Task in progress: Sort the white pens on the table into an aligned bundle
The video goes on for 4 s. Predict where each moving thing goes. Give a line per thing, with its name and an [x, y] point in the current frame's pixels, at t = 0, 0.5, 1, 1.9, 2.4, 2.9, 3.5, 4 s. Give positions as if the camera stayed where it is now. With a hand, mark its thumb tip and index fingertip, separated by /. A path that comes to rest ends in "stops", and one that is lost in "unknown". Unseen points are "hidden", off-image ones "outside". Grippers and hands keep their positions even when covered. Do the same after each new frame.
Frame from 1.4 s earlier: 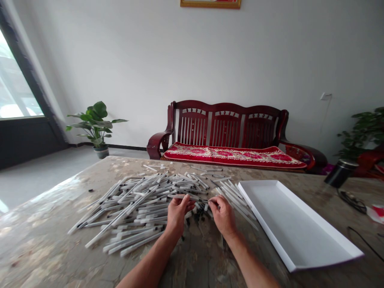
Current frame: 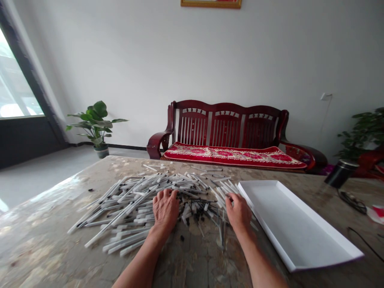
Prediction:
left hand: [176, 200]/[178, 194] [175, 205]/[173, 203] [176, 204]/[175, 203] [200, 208]/[199, 210] [199, 207]/[199, 209] [199, 208]/[199, 209] [200, 208]/[200, 208] [198, 205]/[198, 206]
right hand: [228, 198]/[226, 196] [220, 202]/[217, 201] [217, 203]/[213, 203] [205, 207]/[203, 206] [206, 206]/[204, 205] [208, 204]/[205, 208] [208, 204]/[205, 206] [209, 204]/[205, 202]

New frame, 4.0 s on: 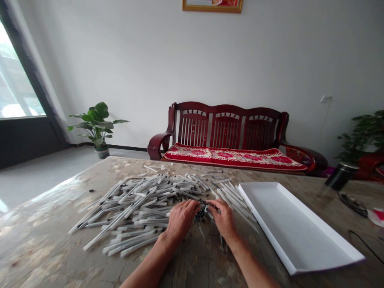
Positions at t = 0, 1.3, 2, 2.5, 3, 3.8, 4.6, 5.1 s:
white pen: [192, 206] [193, 201] [193, 203] [193, 201] [205, 204] [222, 200] hidden hidden
left hand: [199, 207]/[198, 207] [186, 195]/[184, 196] [187, 194]/[184, 200] [194, 199]/[194, 198] [187, 195]/[185, 200] [188, 202]/[188, 197] [179, 211]/[180, 211] [200, 210]/[200, 211]
right hand: [210, 206]/[206, 204] [206, 205]/[200, 209] [204, 208]/[200, 206] [206, 203]/[205, 216] [211, 204]/[207, 202] [221, 201]/[218, 200] [218, 203]/[214, 202] [207, 206]/[208, 217]

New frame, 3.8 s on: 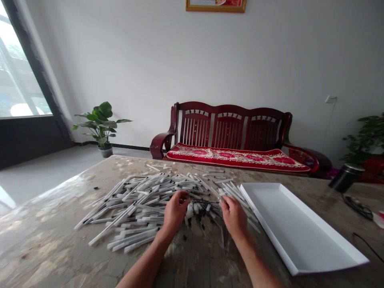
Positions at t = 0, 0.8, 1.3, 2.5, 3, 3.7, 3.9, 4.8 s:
left hand: [190, 201]/[190, 196] [181, 209]/[182, 209] [201, 209]/[202, 210] [201, 209]/[202, 209] [200, 209]/[202, 210] [200, 208]/[202, 209] [198, 206]/[201, 205] [184, 191]/[182, 193]
right hand: [222, 200]/[220, 200] [220, 203]/[216, 202] [209, 206]/[210, 216] [210, 205]/[207, 208] [209, 205]/[206, 210] [209, 206]/[207, 208] [215, 202]/[213, 206] [210, 203]/[202, 205]

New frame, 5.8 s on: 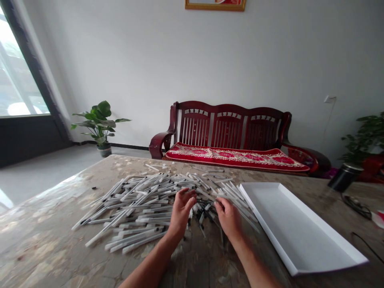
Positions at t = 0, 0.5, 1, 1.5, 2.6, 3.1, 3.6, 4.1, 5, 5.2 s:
left hand: [194, 197]/[189, 192] [188, 203]/[192, 192] [188, 205]/[192, 199] [192, 205]/[196, 201] [182, 202]/[188, 194] [180, 201]/[184, 200] [182, 205]/[188, 205] [183, 207]/[189, 206] [178, 199]/[184, 192] [175, 200]/[183, 188]
right hand: [217, 202]/[214, 201] [229, 202]/[236, 194] [225, 203]/[227, 195] [226, 205]/[222, 194] [195, 214]/[190, 209] [204, 209]/[200, 210] [207, 206]/[203, 201] [208, 206]/[202, 200] [210, 209]/[203, 207] [210, 207]/[203, 204]

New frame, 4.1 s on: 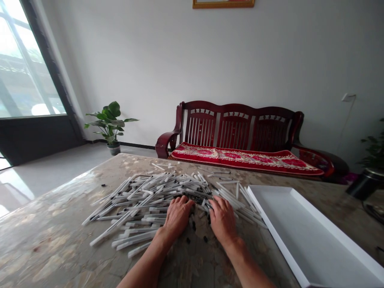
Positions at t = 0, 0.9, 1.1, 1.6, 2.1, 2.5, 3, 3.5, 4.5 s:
left hand: [188, 207]/[194, 207] [184, 200]/[189, 193] [181, 201]/[188, 189] [185, 203]/[186, 202] [188, 198]/[188, 200] [192, 201]/[194, 203] [198, 206]/[199, 208] stops
right hand: [213, 208]/[208, 202] [216, 212]/[208, 208] [215, 209]/[208, 206] [217, 207]/[211, 206] [220, 222]/[224, 231] [216, 226]/[210, 225] [221, 198]/[222, 212] [219, 201]/[219, 204] [219, 201]/[221, 209]

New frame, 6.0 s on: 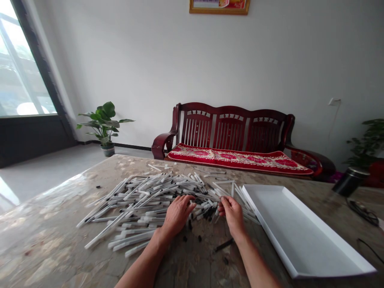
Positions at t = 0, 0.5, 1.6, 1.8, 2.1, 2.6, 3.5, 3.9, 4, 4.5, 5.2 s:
white pen: [192, 202] [200, 199] [204, 200] [218, 198] [239, 195] [240, 193] hidden hidden hidden hidden hidden
left hand: [193, 203]/[195, 201] [193, 195]/[196, 200] [194, 197]/[194, 201] [192, 199]/[192, 199] [178, 204]/[178, 204] [180, 207]/[180, 206] [199, 210]/[200, 210] stops
right hand: [220, 196]/[219, 200] [212, 200]/[207, 201] [212, 202]/[207, 200] [220, 199]/[216, 201] [243, 197]/[241, 196] [239, 195]/[237, 193] [206, 206]/[205, 210] [206, 206]/[203, 206] [207, 205]/[204, 207] [208, 205]/[206, 214] [209, 205]/[205, 207]

